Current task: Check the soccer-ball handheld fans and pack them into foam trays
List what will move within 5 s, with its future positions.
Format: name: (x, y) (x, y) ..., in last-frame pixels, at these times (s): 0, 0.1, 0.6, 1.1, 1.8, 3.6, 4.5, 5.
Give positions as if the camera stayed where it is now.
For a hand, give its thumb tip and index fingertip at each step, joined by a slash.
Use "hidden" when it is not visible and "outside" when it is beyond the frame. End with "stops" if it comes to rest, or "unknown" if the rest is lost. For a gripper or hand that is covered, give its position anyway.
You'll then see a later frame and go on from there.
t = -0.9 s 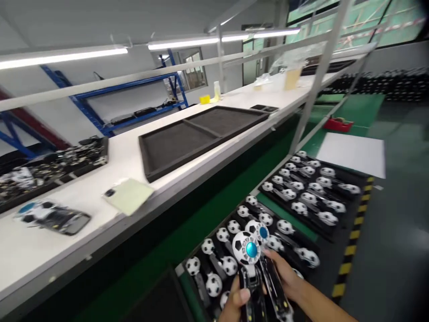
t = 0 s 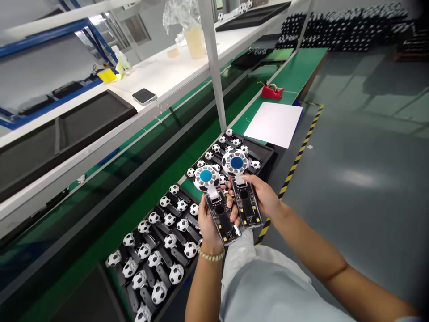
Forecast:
soccer-ball handheld fan: (214, 199) (213, 187) (213, 152) (225, 144) (237, 153) (235, 175) hidden hidden
soccer-ball handheld fan: (242, 185) (237, 173) (234, 137) (243, 126) (258, 143) (253, 145) hidden hidden
black foam tray filled with fans: (156, 255) (156, 255) (156, 255) (156, 255) (156, 255) (156, 255) (174, 251) (156, 248)
left hand: (204, 193)/(223, 189) (205, 178)/(223, 175) (206, 142)/(217, 136) (227, 127)/(226, 132) (239, 136)/(235, 144) (263, 179)/(261, 174) (120, 303)/(126, 310) (109, 295)/(119, 304)
right hand: (239, 178)/(229, 184) (236, 165)/(227, 171) (234, 132)/(228, 132) (241, 120)/(236, 125) (257, 145)/(256, 145) (257, 146)/(254, 145) (189, 205)/(201, 210) (179, 202)/(189, 204)

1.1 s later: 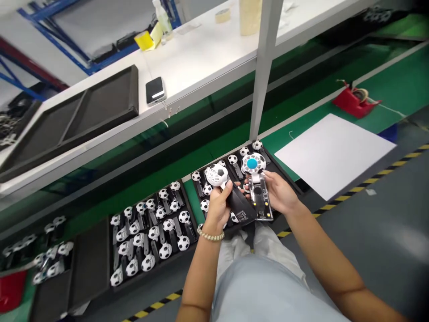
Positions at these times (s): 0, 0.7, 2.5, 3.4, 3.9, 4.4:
soccer-ball handheld fan: (227, 189) (241, 199) (236, 209) hidden hidden hidden
soccer-ball handheld fan: (257, 184) (286, 181) (280, 176) hidden hidden hidden
black foam tray filled with fans: (151, 234) (151, 234) (151, 234) (160, 240) (142, 237) (203, 206)
left hand: (231, 182)/(232, 181) (250, 187)/(244, 189) (265, 234)/(267, 225) (113, 255)/(116, 260) (102, 254)/(108, 260) (158, 219)/(162, 226)
right hand: (260, 173)/(249, 178) (282, 184)/(283, 181) (284, 180)/(282, 176) (183, 209)/(194, 215) (171, 207)/(180, 212) (234, 168)/(244, 176)

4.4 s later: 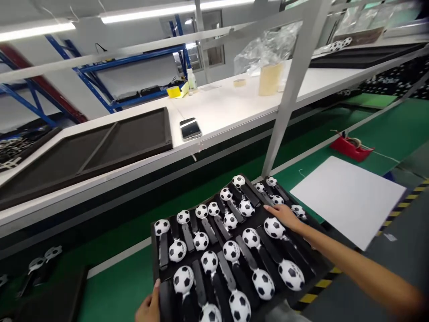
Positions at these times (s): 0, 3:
black foam tray filled with fans: (229, 257) outside
left hand: (168, 275)/(170, 287) outside
right hand: (264, 207)/(276, 217) outside

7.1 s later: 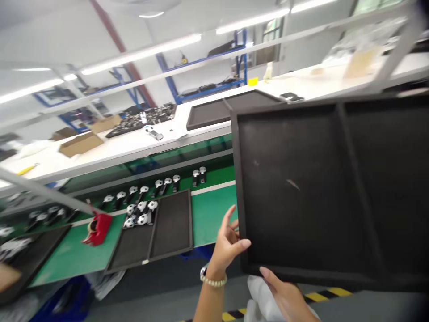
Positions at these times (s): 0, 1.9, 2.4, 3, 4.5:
empty black foam tray: (339, 192) (234, 208) stops
soccer-ball handheld fan: (196, 177) (196, 177) (206, 170) (194, 175) (191, 189)
soccer-ball handheld fan: (202, 174) (202, 174) (213, 167) (201, 168) (206, 188)
left hand: (248, 239)/(234, 206) (197, 201)/(199, 204) (208, 170)/(206, 170) (192, 177)/(198, 175) (193, 189)/(189, 187)
right hand: (261, 266)/(258, 261) (217, 181)/(220, 183) (215, 170)/(214, 169) (205, 167)/(199, 173) (198, 188)/(202, 185)

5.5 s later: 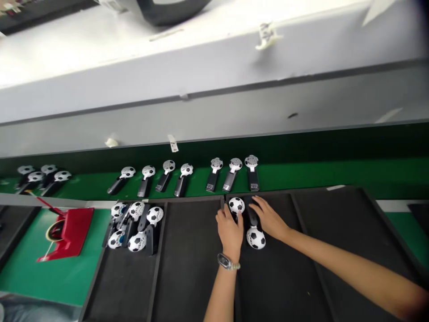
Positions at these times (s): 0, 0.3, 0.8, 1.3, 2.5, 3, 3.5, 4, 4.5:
soccer-ball handheld fan: (236, 212) (240, 220) stops
soccer-ball handheld fan: (232, 174) (237, 171) (225, 187) (237, 207) (294, 237) (264, 211) (263, 209) (263, 215) (263, 215)
soccer-ball handheld fan: (252, 172) (252, 172) (262, 168) (328, 238) (387, 265) (330, 244) (302, 220) (282, 230) (282, 230)
soccer-ball handheld fan: (214, 174) (214, 174) (214, 174) (214, 174) (214, 174) (214, 174) (214, 174) (214, 174) (263, 170)
soccer-ball handheld fan: (183, 179) (183, 179) (183, 179) (183, 179) (183, 179) (183, 179) (183, 179) (183, 179) (221, 182)
left hand: (238, 211)/(227, 204) (241, 181)/(230, 170) (221, 190)/(230, 181) (222, 210)/(250, 206) (306, 238)/(288, 216) (279, 219)/(260, 202) (276, 229)/(261, 200) (224, 189)/(216, 181) (233, 193)/(227, 191)
right hand: (263, 214)/(248, 205) (259, 197)/(251, 185) (253, 176)/(264, 170) (284, 197)/(262, 201) (335, 232)/(321, 228) (314, 237)/(315, 231) (299, 218)/(291, 225) (296, 208)/(282, 201) (252, 176)/(255, 169)

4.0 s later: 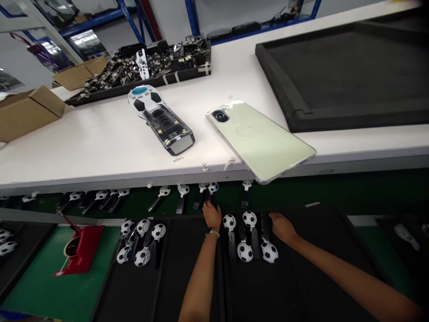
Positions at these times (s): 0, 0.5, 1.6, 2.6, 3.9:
soccer-ball handheld fan: (246, 191) (247, 189) hidden (282, 234) (277, 228)
soccer-ball handheld fan: (212, 193) (212, 204) (254, 248) (243, 277) (234, 284)
soccer-ball handheld fan: (200, 194) (200, 194) (200, 194) (200, 194) (242, 196)
soccer-ball handheld fan: (182, 198) (182, 198) (182, 198) (182, 198) (207, 193)
left hand: (218, 207)/(212, 200) (224, 210)/(219, 208) (242, 247)/(270, 245) (252, 306)/(234, 269) (218, 196)/(208, 191)
right hand: (279, 223)/(268, 216) (242, 195)/(246, 189) (309, 210)/(289, 237) (278, 233)/(286, 230) (246, 194)/(245, 193)

